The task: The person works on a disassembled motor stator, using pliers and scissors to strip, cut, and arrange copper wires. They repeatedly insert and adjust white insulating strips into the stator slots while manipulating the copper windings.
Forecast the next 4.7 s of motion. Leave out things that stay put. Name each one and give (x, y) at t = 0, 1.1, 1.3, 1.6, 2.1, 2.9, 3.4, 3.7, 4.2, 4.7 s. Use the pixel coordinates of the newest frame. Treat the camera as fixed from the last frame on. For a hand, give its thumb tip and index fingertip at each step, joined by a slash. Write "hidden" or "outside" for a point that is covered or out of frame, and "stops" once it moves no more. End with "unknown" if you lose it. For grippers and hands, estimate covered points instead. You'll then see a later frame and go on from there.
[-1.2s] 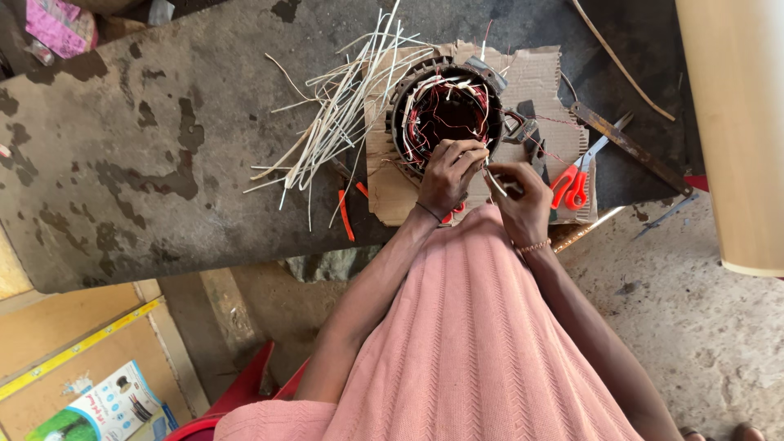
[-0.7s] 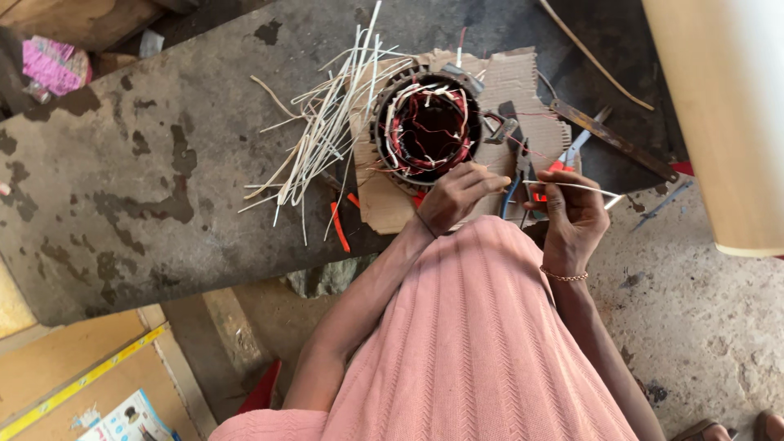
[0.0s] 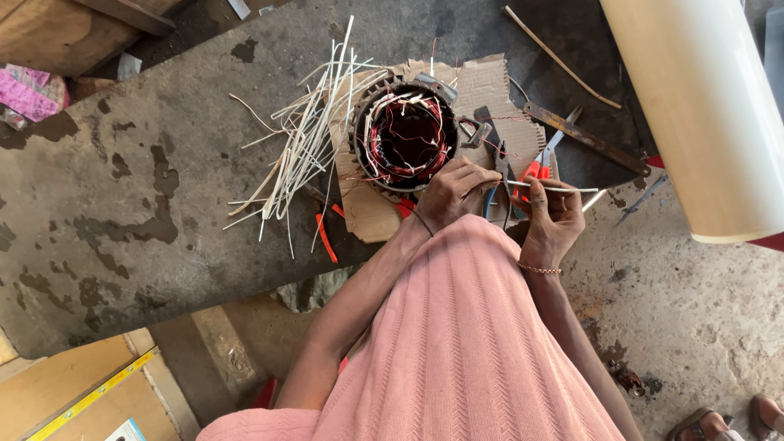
short white insulating sleeve: (551, 187) (490, 201) (480, 200) (495, 200) (500, 178) (467, 174) (454, 178) (460, 180) (471, 190) (455, 189)
left hand: (491, 185)/(497, 175) (468, 179)/(470, 170) (453, 176)/(453, 163) (452, 175)/(456, 168) (454, 172)/(462, 166) (425, 153)/(430, 135) (420, 155)/(422, 136) (423, 155)/(425, 140) (456, 190)/(458, 177) (445, 186)/(452, 178)
right hand: (536, 184)/(542, 180) (474, 193)/(483, 190) (464, 189)/(473, 186) (476, 192)/(483, 186) (480, 176)/(480, 174) (447, 168)/(453, 165) (437, 163)/(441, 157) (446, 183)/(453, 158) (474, 192)/(480, 188) (459, 210)/(467, 211)

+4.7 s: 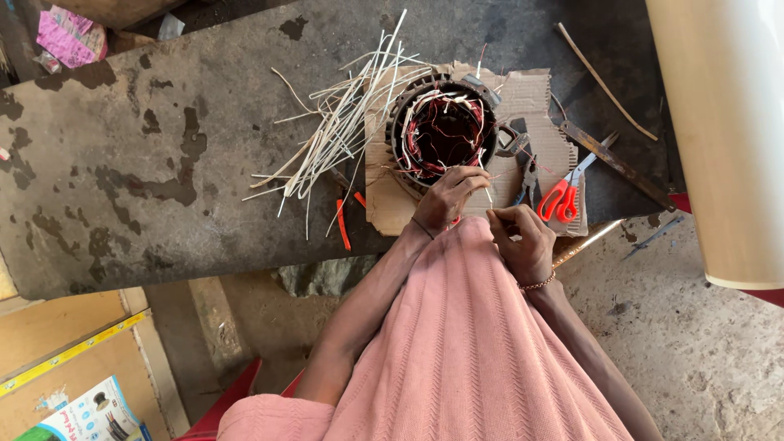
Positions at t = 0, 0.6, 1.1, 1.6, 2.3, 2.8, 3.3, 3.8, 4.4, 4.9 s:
large orange-handled scissors: (572, 180) (572, 180) (572, 180) (572, 180) (534, 186) (539, 182) stops
long white insulating sleeve: hidden hidden hidden hidden (349, 190) (337, 200) hidden hidden (545, 230) (544, 226)
left hand: (478, 188)/(486, 181) (460, 194)/(464, 181) (428, 245)/(424, 233) (386, 229)/(382, 222) (329, 225)/(325, 225) (362, 251)/(358, 240) (393, 219)/(388, 187) (391, 190)/(394, 181) (415, 200)/(416, 190) (413, 187)/(413, 175)
right hand: (490, 213)/(498, 215) (552, 220)/(552, 222) (541, 209)/(543, 204) (548, 188)/(583, 179) (519, 199)/(532, 192) (385, 263)/(381, 246) unknown

